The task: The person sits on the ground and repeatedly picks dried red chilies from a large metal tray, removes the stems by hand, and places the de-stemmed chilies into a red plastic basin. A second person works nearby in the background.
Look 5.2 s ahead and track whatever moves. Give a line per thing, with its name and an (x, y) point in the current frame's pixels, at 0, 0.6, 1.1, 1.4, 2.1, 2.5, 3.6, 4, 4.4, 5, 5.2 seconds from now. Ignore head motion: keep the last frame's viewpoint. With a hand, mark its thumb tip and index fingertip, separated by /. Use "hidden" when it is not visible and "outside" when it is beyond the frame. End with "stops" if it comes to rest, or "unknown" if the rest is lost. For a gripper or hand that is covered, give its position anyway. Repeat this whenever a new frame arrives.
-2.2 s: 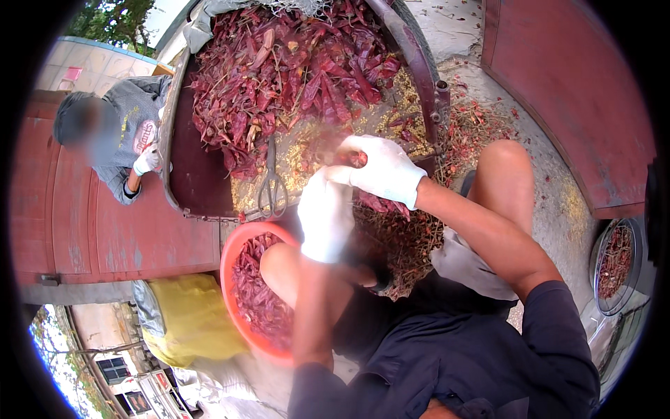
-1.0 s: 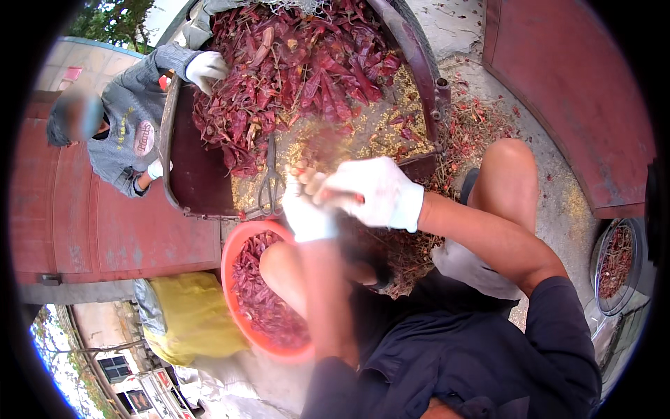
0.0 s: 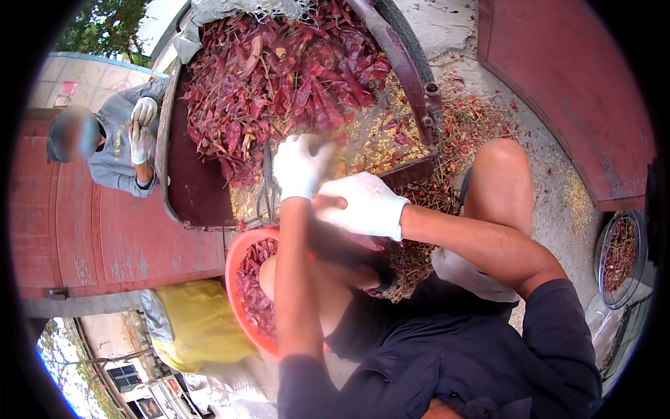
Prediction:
bunch of dried red chilies: (354, 224) (358, 211) (365, 206) (367, 211) (353, 207) (330, 200) (359, 245) (345, 227) (347, 210) (234, 316) hidden
left hand: (326, 144)/(315, 141) (316, 166)/(320, 166) (322, 143)/(303, 143) (309, 147)/(305, 151) (310, 180)/(305, 169) (309, 199)/(305, 194) (307, 227)/(306, 218) (304, 204)/(314, 208) (290, 203)/(303, 198) (349, 192)/(346, 183) (343, 197)/(342, 189)
right hand: (321, 212)/(328, 205) (325, 181)/(323, 152) (335, 176)/(342, 171) (331, 184)/(339, 175) (331, 194)/(314, 156) (324, 201)/(328, 193) (318, 239)/(318, 224) (338, 231)/(344, 219) (311, 190)/(318, 173) (225, 314)/(211, 307) (207, 327)/(194, 325)

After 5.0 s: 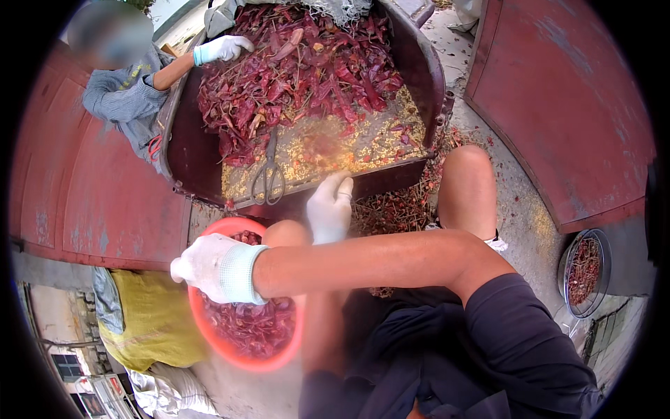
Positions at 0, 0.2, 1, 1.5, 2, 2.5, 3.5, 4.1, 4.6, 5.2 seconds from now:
bunch of dried red chilies: hidden hidden hidden hidden hidden hidden hidden hidden (336, 143) (345, 163)
left hand: (347, 180)/(344, 174) (340, 185)/(338, 180) (332, 148)/(328, 124) (335, 124)/(346, 108) (304, 134)/(298, 118) (328, 155)/(327, 142) (342, 154)/(332, 159) (317, 142)/(320, 137) (346, 147)/(336, 130) (357, 166)/(353, 156)
right hand: (204, 288)/(189, 278) (185, 296)/(169, 292) (287, 187)/(281, 178) (313, 166)/(306, 161) (318, 134)/(338, 138) (329, 138)/(343, 157) (331, 138)/(344, 146) (371, 116)/(365, 112) (347, 147)/(341, 145) (350, 156)/(366, 163)

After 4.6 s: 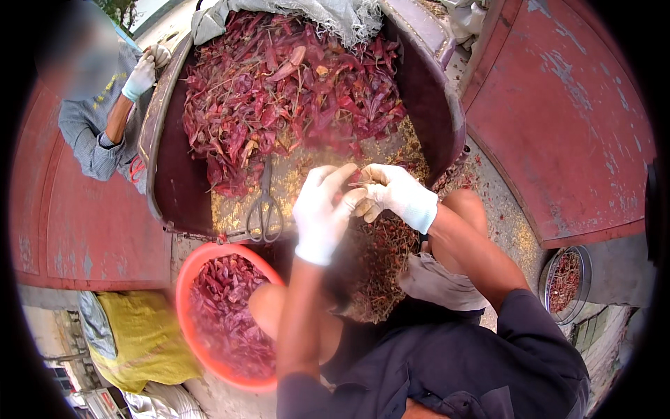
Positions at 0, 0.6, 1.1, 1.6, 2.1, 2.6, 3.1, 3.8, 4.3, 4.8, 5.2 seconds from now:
bunch of dried red chilies: (349, 184) (357, 204) (315, 217) (309, 223) (309, 223) (315, 226) (307, 230) (304, 208) (331, 204) (334, 210) (335, 211)
left hand: (362, 192)/(350, 171) (369, 209)/(364, 196) (305, 181)/(309, 172) (295, 176)/(298, 177) (289, 175)/(297, 180) (312, 179)/(309, 174) (281, 179)/(285, 178) (320, 183)/(309, 169) (338, 196)/(327, 183) (348, 199)/(338, 185) (347, 199)/(341, 191)
right hand: (361, 189)/(351, 183) (364, 201)/(377, 204) (370, 175)/(368, 168) (360, 161)/(365, 152) (363, 171)/(360, 164) (346, 177)/(351, 173) (323, 157)/(313, 154) (348, 165)/(339, 160) (350, 170)/(350, 173) (343, 187)/(354, 189) (349, 192)/(352, 191)

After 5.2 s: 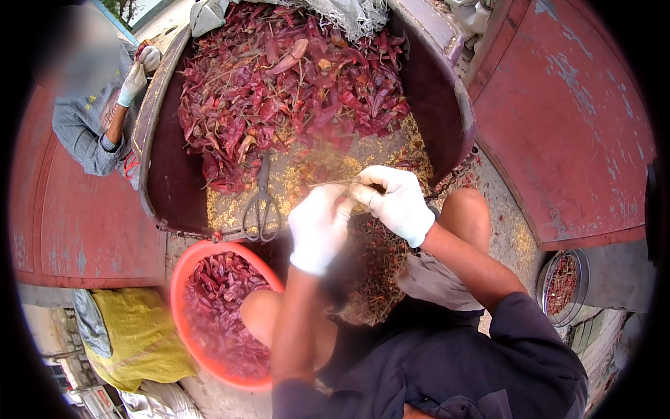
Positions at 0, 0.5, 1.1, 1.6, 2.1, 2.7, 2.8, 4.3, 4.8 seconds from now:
bunch of dried red chilies: (337, 209) (323, 232) (304, 202) (326, 230) (326, 230) (337, 201) (337, 202) hidden hidden
left hand: (350, 198)/(344, 190) (294, 184)/(311, 180) (317, 182)/(311, 170) (312, 177)/(319, 173) (313, 176)/(316, 170) (350, 193)/(344, 182) (350, 195)/(345, 186) (187, 323)/(182, 318) (288, 256)/(268, 226)
right hand: (352, 190)/(355, 190) (359, 150)/(361, 142) (346, 149)/(349, 151) (364, 139)/(360, 133) (363, 142)/(363, 133) (348, 184)/(342, 174) (348, 186)/(343, 177) (347, 219)/(335, 221) (300, 244)/(280, 245)

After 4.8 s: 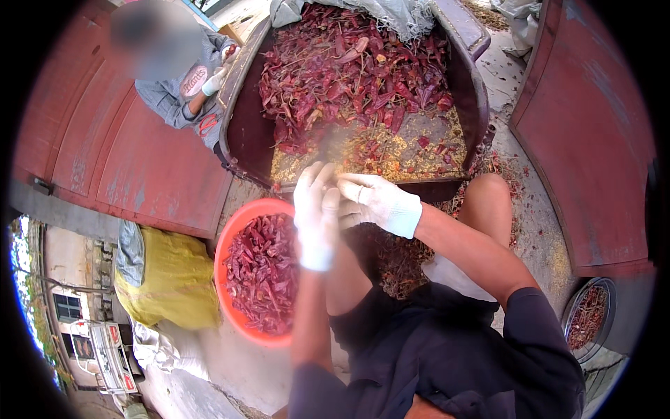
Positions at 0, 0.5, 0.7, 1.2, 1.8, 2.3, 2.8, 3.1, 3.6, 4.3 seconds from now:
metal scissors: (320, 160) (322, 157) (318, 159) (324, 165) (356, 168) (371, 163) (370, 170) (329, 158) stops
bunch of dried red chilies: hidden hidden hidden (383, 142) (383, 150) (383, 162) (384, 158) (390, 154) (401, 157) (409, 155)
left hand: (331, 190)/(321, 168) (319, 176)/(309, 164) (317, 178)/(306, 166) (324, 187)/(313, 171) (368, 178)/(356, 162) (370, 182)/(370, 155) (372, 179)/(366, 167) (322, 171)/(316, 162) (358, 111)/(346, 105) (385, 147)/(383, 144)
right hand: (342, 183)/(327, 185) (373, 149)/(366, 145) (375, 146)/(370, 143) (382, 143)/(379, 140) (385, 150)/(379, 147) (387, 158)/(381, 158) (388, 154)/(386, 154) (398, 148)/(387, 146) (395, 141)/(389, 144) (407, 132)/(398, 142)

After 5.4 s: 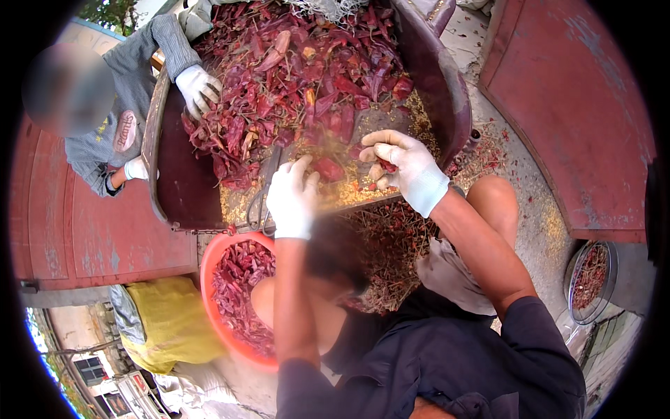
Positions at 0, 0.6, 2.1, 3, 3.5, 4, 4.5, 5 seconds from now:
bunch of dried red chilies: (385, 164) (375, 169) (388, 181) (395, 152) (368, 174) (369, 170) (385, 171) (384, 161)
left hand: (314, 173)/(307, 158) (328, 168)/(322, 171) (350, 188)/(345, 181) (317, 157)/(320, 161) (333, 159)/(335, 161) (338, 168)/(343, 170) (325, 164)/(331, 171) (345, 181)/(337, 168)
right hand: (380, 146)/(366, 142) (354, 160)/(349, 159) (372, 160)/(366, 166) (379, 151)/(371, 149) (349, 177)/(352, 177) (349, 174)/(353, 173) (370, 148)/(368, 149) (365, 163)/(363, 155)

